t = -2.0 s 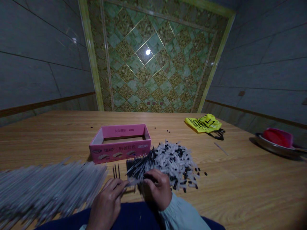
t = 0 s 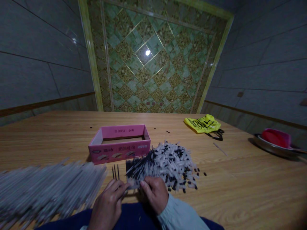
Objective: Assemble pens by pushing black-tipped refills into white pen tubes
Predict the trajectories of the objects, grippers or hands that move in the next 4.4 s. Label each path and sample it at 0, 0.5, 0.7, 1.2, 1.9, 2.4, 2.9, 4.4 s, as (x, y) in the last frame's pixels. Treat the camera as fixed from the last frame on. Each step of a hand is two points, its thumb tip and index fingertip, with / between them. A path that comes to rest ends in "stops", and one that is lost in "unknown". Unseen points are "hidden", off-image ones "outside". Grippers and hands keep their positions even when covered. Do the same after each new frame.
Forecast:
pair of translucent white pen tubes: (129, 186) (118, 186) (121, 182) (115, 179) stops
left hand: (121, 193)/(132, 185) (127, 185)/(127, 179) (123, 182)/(125, 176) (119, 181)/(119, 177) (119, 180)/(114, 178) (120, 180)/(113, 177) (120, 179)/(113, 178) (120, 180)/(115, 179)
right hand: (142, 183)/(145, 194) (163, 165)/(157, 158) (163, 166)/(157, 160) (141, 178)/(142, 180) (138, 185)/(140, 182) (134, 191)/(134, 183) (143, 178)/(142, 177) (140, 184)/(140, 179)

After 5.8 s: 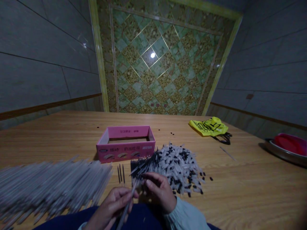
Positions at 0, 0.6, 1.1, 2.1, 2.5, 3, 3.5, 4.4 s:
pair of translucent white pen tubes: (128, 204) (135, 208) (134, 209) (146, 143) hidden hidden hidden hidden
pair of translucent white pen tubes: hidden hidden hidden hidden (105, 174) (116, 180) (114, 178) (119, 182)
pair of black pen refills: hidden hidden hidden hidden hidden hidden (144, 185) (135, 193)
pair of clear pen caps: (138, 183) (145, 188) hidden hidden hidden hidden hidden hidden
left hand: (132, 192)/(136, 195) (138, 204)/(140, 209) (139, 200)/(142, 207) (95, 186)/(96, 178) (110, 177)/(110, 173) (120, 178)/(122, 177) (118, 181)/(117, 176) (123, 185)/(122, 181)
right hand: (147, 182)/(142, 178) (147, 184)/(146, 192) (144, 191)/(143, 190) (147, 146)/(145, 143) (145, 173)/(140, 170) (145, 174)/(141, 171) (161, 189)/(155, 183) (145, 202)/(138, 197)

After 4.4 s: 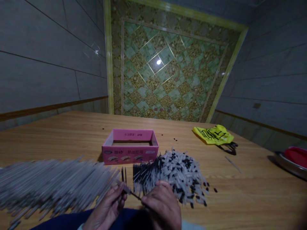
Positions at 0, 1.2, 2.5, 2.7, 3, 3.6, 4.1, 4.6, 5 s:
left hand: (125, 189)/(124, 184) (119, 186)/(120, 182) (130, 187)/(128, 189) (131, 187)/(128, 188) stops
right hand: (148, 207)/(141, 202) (181, 194)/(178, 192) (144, 197)/(143, 192) (143, 197)/(145, 193) (141, 199)/(145, 196) (141, 199)/(144, 197) (141, 200)/(144, 197) (143, 195)/(143, 196) (143, 195)/(142, 199)

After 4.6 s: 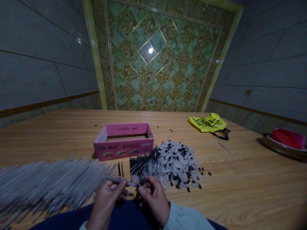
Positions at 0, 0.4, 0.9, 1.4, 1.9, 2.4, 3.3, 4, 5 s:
pair of translucent white pen tubes: (121, 181) (121, 182) (122, 182) (121, 181) (121, 180) (119, 176) (131, 184) (131, 186) (135, 184)
pair of clear pen caps: hidden hidden hidden hidden hidden hidden (149, 174) (149, 179) (150, 182)
left hand: (128, 181)/(124, 180) (129, 181)/(125, 180) (130, 181)/(125, 181) (130, 181)/(125, 180) (125, 177)/(126, 174) (122, 176)/(125, 169) (131, 186)/(134, 182) (133, 187)/(134, 185) (131, 188)/(134, 183)
right hand: (140, 186)/(140, 186) (140, 186)/(140, 190) (144, 180)/(142, 200) (143, 181)/(142, 197) (168, 164)/(162, 157) (171, 159)/(168, 155) (153, 174)/(152, 171) (153, 174)/(152, 182) (152, 172)/(157, 185)

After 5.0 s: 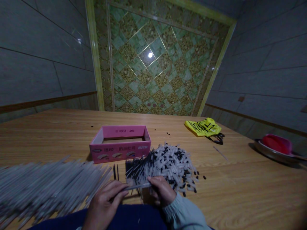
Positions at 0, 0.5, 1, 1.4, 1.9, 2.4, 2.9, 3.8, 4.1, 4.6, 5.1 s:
pair of translucent white pen tubes: (130, 188) (134, 135) hidden hidden hidden hidden hidden hidden hidden hidden hidden
pair of translucent white pen tubes: hidden hidden hidden (102, 177) (109, 171) (114, 181) (110, 180) (115, 183) (113, 182) (113, 183) (103, 178)
pair of clear pen caps: (146, 185) (143, 137) hidden hidden hidden hidden hidden hidden hidden hidden hidden
left hand: (126, 191)/(129, 186) (102, 182)/(105, 174) (98, 189)/(103, 183) (100, 188)/(100, 192) (112, 180)/(111, 173) (117, 180)/(116, 176) (112, 184)/(113, 177) (116, 188)/(116, 181) (115, 187)/(114, 181) (115, 187)/(115, 181) (108, 183)/(107, 179)
right hand: (148, 175)/(152, 189) (149, 137)/(148, 146) (135, 135)/(137, 139) (152, 158)/(150, 159) (146, 183)/(141, 182) (136, 191)/(133, 187) (148, 198)/(142, 198) (144, 193)/(139, 195) (152, 196)/(146, 196) (152, 196)/(146, 195) (145, 178)/(143, 166)

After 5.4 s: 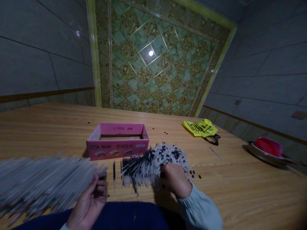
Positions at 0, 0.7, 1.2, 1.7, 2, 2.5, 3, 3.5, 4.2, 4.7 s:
pair of translucent white pen tubes: (97, 174) (99, 176) (110, 180) (112, 180) (112, 181) (113, 182) stops
left hand: (99, 179)/(100, 175) (101, 180)/(102, 176) (115, 179)/(113, 181) (118, 179)/(116, 181) (119, 180)/(117, 182) (121, 181)/(117, 181) (124, 184)/(116, 182) (122, 182)/(115, 181) stops
right hand: (165, 175)/(164, 176) (167, 182)/(165, 179) (125, 196)/(131, 191) (128, 194)/(132, 188) (129, 192)/(132, 188) (130, 192)/(133, 187) (134, 181)/(132, 196) (134, 183)/(131, 193) (132, 186)/(130, 195) (132, 186)/(130, 199)

